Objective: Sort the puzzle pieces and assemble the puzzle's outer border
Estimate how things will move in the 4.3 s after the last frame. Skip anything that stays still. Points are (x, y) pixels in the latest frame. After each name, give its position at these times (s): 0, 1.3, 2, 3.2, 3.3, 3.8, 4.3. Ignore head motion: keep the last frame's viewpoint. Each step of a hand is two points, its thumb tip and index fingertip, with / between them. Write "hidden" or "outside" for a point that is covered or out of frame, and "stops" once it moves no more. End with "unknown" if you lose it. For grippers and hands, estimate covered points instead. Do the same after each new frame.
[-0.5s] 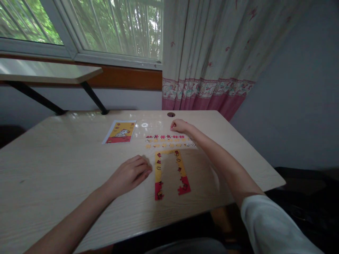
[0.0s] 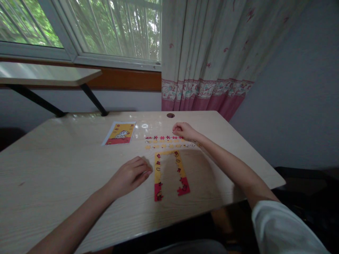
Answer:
red puzzle piece: (174, 129) (166, 170) (166, 196) stops
left hand: (149, 172)/(151, 175) (163, 170)/(163, 173) (155, 194)/(159, 163) stops
right hand: (175, 133)/(173, 132) (169, 175)/(168, 169) (169, 200)/(169, 194) (170, 203)/(166, 201) (171, 203)/(166, 201) (173, 201)/(165, 201) (181, 160)/(179, 160)

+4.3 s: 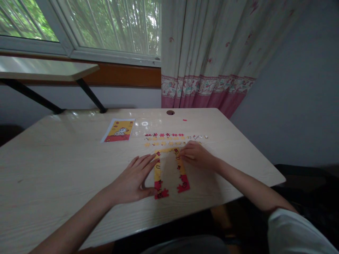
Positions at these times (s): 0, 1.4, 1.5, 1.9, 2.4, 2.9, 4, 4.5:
red puzzle piece: (185, 120) (179, 142) (175, 161) (169, 176) (168, 173) (173, 190) stops
left hand: (156, 191)/(160, 161) (155, 171)/(159, 165) (158, 174)/(161, 169) (165, 179)/(167, 175) (163, 177)/(165, 171) (156, 187)/(163, 183) (159, 201)/(170, 197) (160, 201)/(170, 197)
right hand: (181, 157)/(179, 157) (181, 142)/(180, 141) (178, 161)/(177, 161) (173, 176)/(173, 174) (174, 174)/(175, 172) (179, 190)/(180, 188) (182, 192)/(181, 187) (183, 193)/(178, 193)

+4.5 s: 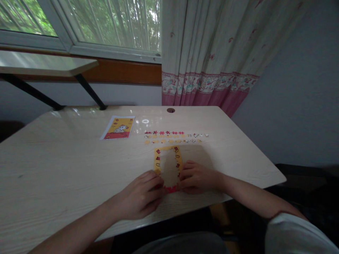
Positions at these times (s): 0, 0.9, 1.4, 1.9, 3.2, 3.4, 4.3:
left hand: (159, 198)/(169, 194) (159, 198)/(170, 194) (160, 197)/(171, 195) (164, 195)/(171, 195) (153, 180)/(157, 156) stops
right hand: (182, 191)/(177, 191) (182, 192)/(177, 192) (181, 191)/(179, 191) (181, 192)/(179, 190) (183, 175)/(176, 151) stops

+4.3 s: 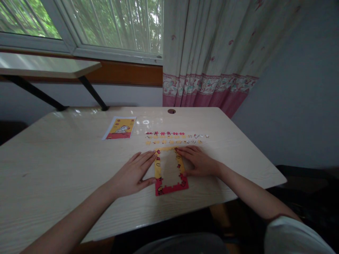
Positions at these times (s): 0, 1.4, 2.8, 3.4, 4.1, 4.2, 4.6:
left hand: (155, 180)/(159, 157) (140, 142)/(140, 143) (149, 147)/(155, 143) (162, 143)/(163, 142) (161, 144)/(162, 144) (163, 143)/(163, 143) (167, 148)/(168, 146)
right hand: (184, 176)/(176, 152) (204, 134)/(202, 131) (208, 132)/(204, 131) (207, 133)/(203, 131) (206, 132)/(203, 131) (204, 132)/(202, 132) (176, 150)/(172, 147)

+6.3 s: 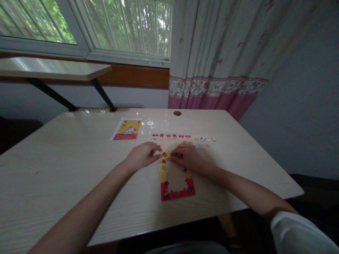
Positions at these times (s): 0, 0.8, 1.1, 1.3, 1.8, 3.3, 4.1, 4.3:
puzzle reference picture card: (127, 129) (127, 129) (127, 129) (127, 129) (129, 134) (138, 140) stops
left hand: (160, 155)/(161, 152) (160, 157)/(164, 158) (164, 161)/(165, 162) (159, 156)/(160, 155) (145, 152)/(140, 149) (131, 144)/(130, 138) stops
right hand: (170, 159)/(171, 156) (171, 157)/(170, 156) (172, 159)/(173, 159) (174, 158)/(171, 157) (194, 154)/(192, 154) (192, 158)/(190, 159) stops

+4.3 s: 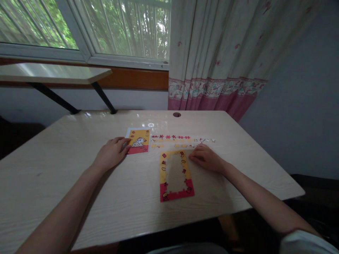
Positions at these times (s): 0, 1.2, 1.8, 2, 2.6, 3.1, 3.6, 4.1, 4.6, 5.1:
yellow puzzle piece: (160, 146) (160, 146) (160, 146) (160, 146) (160, 146) (161, 146) (166, 144) (172, 153) (169, 160) (169, 160)
left hand: (129, 145)/(129, 140) (129, 145)/(129, 139) (128, 145)/(128, 139) (128, 145)/(129, 139) (150, 146)/(150, 144) (159, 146)/(159, 145) (167, 148)/(166, 149) (168, 153)/(169, 151) (159, 161)/(162, 163) (158, 164)/(165, 164)
right hand: (192, 158)/(189, 159) (192, 158)/(189, 159) (192, 158)/(190, 159) (192, 158)/(190, 159) (193, 158)/(191, 159) (192, 158)/(190, 159) (188, 155)/(186, 155) (176, 154)/(176, 154) (173, 161)/(172, 160) (173, 161)/(172, 160)

